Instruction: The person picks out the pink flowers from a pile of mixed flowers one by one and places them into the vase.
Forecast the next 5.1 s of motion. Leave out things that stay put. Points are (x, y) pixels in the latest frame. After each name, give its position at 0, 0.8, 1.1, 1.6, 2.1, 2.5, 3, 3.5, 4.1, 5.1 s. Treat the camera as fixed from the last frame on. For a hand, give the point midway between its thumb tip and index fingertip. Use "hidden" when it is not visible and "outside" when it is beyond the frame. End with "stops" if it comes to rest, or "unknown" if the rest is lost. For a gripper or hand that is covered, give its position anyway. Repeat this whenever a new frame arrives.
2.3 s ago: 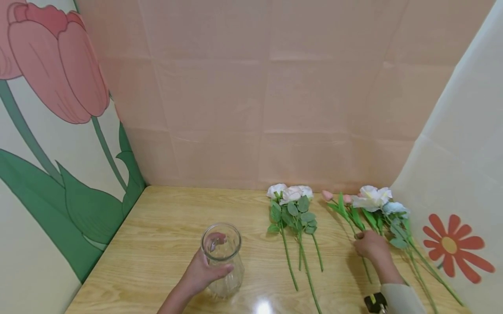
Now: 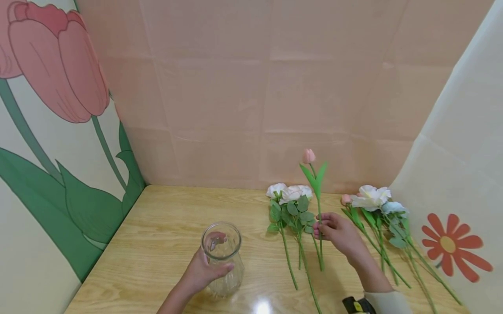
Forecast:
pink tulip with green leaves: (318, 198) (302, 187) (293, 185) (278, 179) (262, 171) (250, 168) (239, 178) (229, 189) (223, 196) (212, 230)
right hand: (331, 221) (309, 213) (300, 212) (283, 207) (265, 201) (253, 198) (245, 205) (239, 216) (236, 225) (235, 227)

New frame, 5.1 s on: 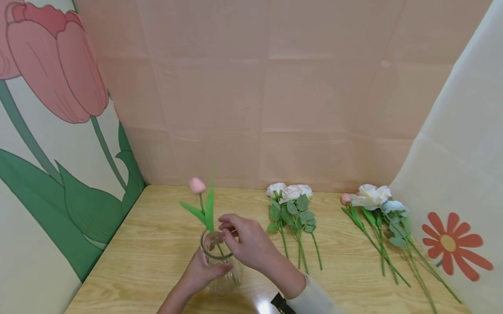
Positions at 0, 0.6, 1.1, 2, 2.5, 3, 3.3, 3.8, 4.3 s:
right hand: (233, 227) (232, 229) (235, 228) (257, 221) (270, 224) (283, 225) (291, 225) (303, 228) (312, 228)

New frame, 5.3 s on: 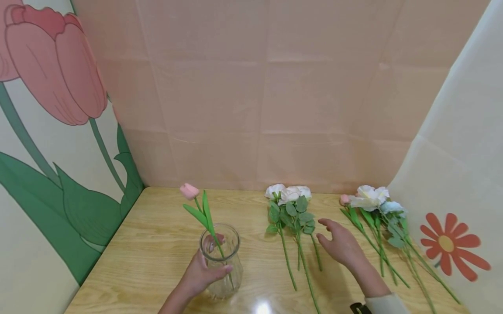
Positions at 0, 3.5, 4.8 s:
right hand: (330, 228) (381, 241) (377, 231)

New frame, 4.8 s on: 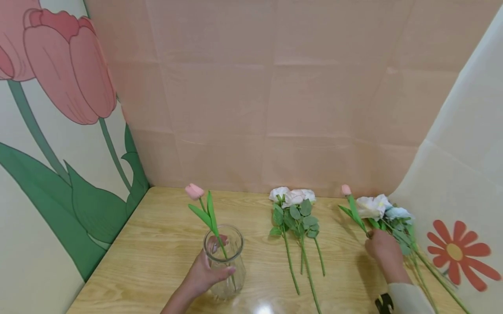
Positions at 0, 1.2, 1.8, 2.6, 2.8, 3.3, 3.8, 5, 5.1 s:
pink tulip with green leaves: (364, 228) (363, 214) (357, 213) (346, 211) (343, 210) (334, 205) (328, 203) (313, 193) (312, 192)
right hand: (383, 237) (378, 224) (370, 221) (355, 219) (351, 218) (343, 213) (336, 211) (319, 206) (318, 205)

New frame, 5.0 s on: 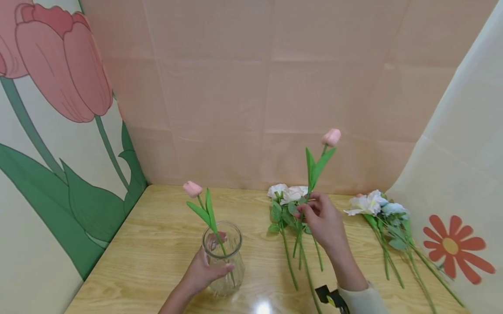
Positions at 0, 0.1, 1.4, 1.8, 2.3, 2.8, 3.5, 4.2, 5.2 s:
pink tulip with green leaves: (310, 189) (310, 189) (285, 182) (280, 179) (275, 175) (272, 172) (259, 180) (249, 189) (242, 196)
right hand: (317, 202) (316, 201) (290, 199) (283, 195) (276, 190) (272, 187) (260, 194) (252, 202) (248, 210)

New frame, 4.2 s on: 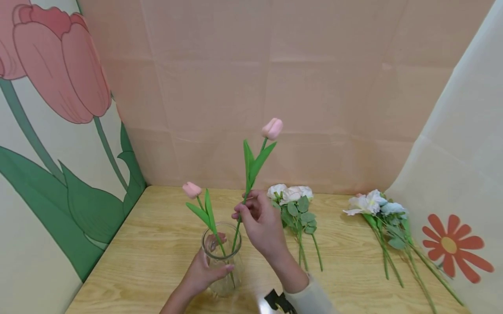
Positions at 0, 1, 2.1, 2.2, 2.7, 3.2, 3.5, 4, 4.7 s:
pink tulip with green leaves: (248, 189) (242, 197) (232, 208) (232, 208) (230, 214) (220, 232) stops
right hand: (252, 203) (248, 211) (241, 222) (241, 223) (240, 226) (240, 224) (240, 224) (241, 224) (253, 221)

